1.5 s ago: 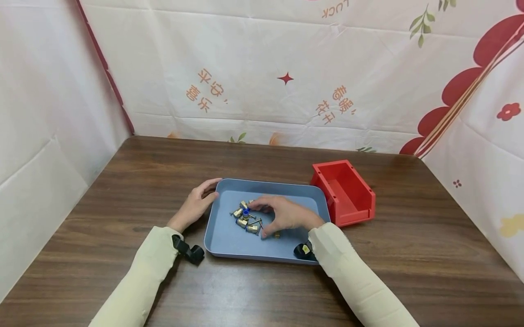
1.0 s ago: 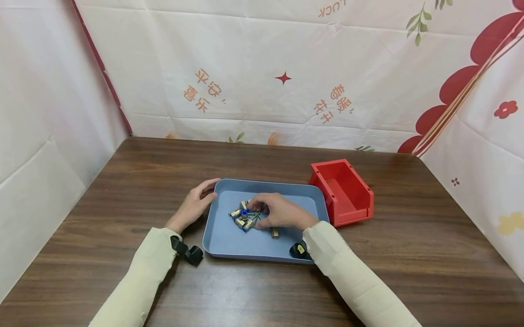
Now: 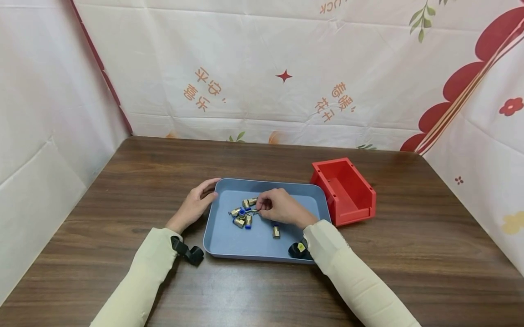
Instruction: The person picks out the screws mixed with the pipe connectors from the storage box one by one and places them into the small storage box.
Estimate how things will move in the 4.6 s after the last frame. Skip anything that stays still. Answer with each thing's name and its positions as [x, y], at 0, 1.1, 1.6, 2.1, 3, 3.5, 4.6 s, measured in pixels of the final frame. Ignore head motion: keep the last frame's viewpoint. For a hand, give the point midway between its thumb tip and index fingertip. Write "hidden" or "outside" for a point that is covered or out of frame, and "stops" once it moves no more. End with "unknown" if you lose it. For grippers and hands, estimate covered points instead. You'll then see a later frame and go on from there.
thin metal screw: [257, 210] [258, 204] [275, 194] [292, 188] [319, 183] [330, 183] hidden
right hand: [267, 212] [269, 205] [285, 196] [304, 190] [332, 185] [343, 184] [348, 183]

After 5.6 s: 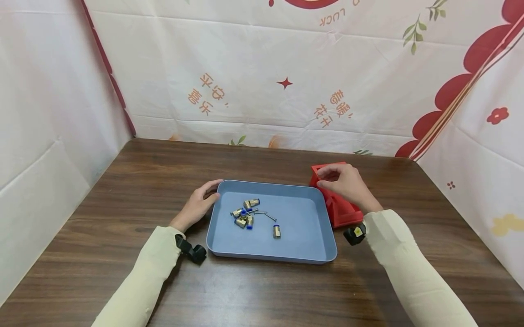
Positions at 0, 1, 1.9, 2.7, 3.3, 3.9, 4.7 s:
thin metal screw: [271, 218] [271, 218] [271, 218] [270, 215] [271, 212] [271, 209] [279, 197]
right hand: [327, 179] [295, 190] [280, 207] [280, 213] [281, 213] [282, 209] [292, 201]

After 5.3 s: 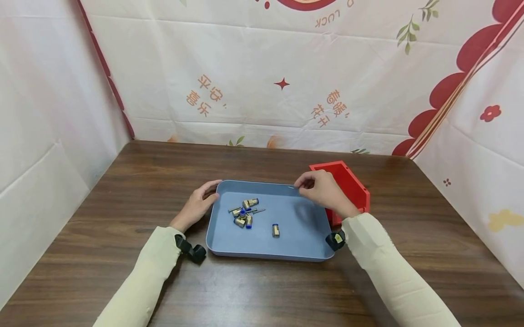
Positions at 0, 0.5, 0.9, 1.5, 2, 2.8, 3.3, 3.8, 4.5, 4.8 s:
thin metal screw: [292, 186] [309, 184] [320, 181] [333, 183] [333, 183] hidden hidden hidden hidden hidden
right hand: [305, 190] [324, 186] [335, 185] [347, 187] [347, 187] [343, 184] [327, 179] [303, 184] [277, 199] [272, 203]

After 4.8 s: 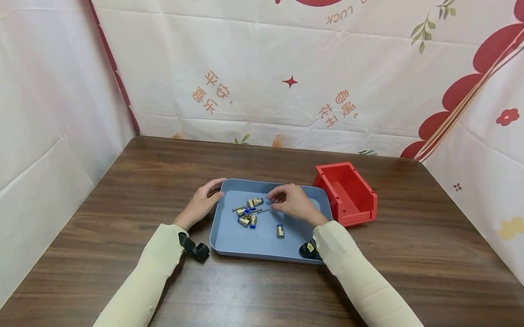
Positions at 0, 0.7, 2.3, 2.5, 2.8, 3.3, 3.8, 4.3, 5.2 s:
thin metal screw: [264, 212] [264, 212] [263, 212] [263, 212] [263, 211] [266, 207] [277, 197] [295, 188] [339, 186]
right hand: [277, 204] [274, 208] [275, 213] [275, 212] [275, 211] [279, 207] [290, 200] [307, 191] [353, 187]

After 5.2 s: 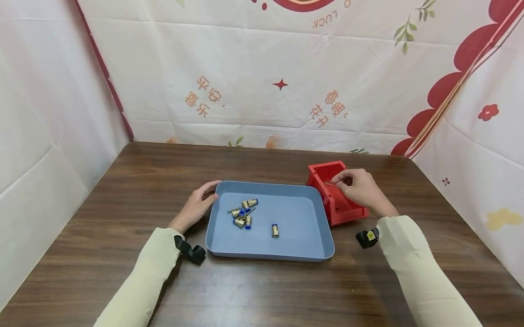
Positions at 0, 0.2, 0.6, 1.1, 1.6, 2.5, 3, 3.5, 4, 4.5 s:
right hand: [343, 184] [350, 184] [351, 187] [348, 187] [341, 183] [313, 179] [297, 183] [282, 192] [272, 199] [265, 206]

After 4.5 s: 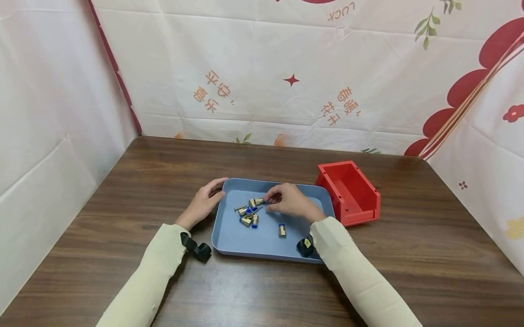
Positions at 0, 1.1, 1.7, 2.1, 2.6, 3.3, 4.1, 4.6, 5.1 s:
thin metal screw: [258, 210] [258, 212] [257, 208] [260, 205] [268, 201] [293, 190] [332, 184] [344, 185] hidden
right hand: [273, 205] [268, 213] [269, 210] [271, 206] [279, 202] [304, 192] [345, 186] [358, 187] [357, 186]

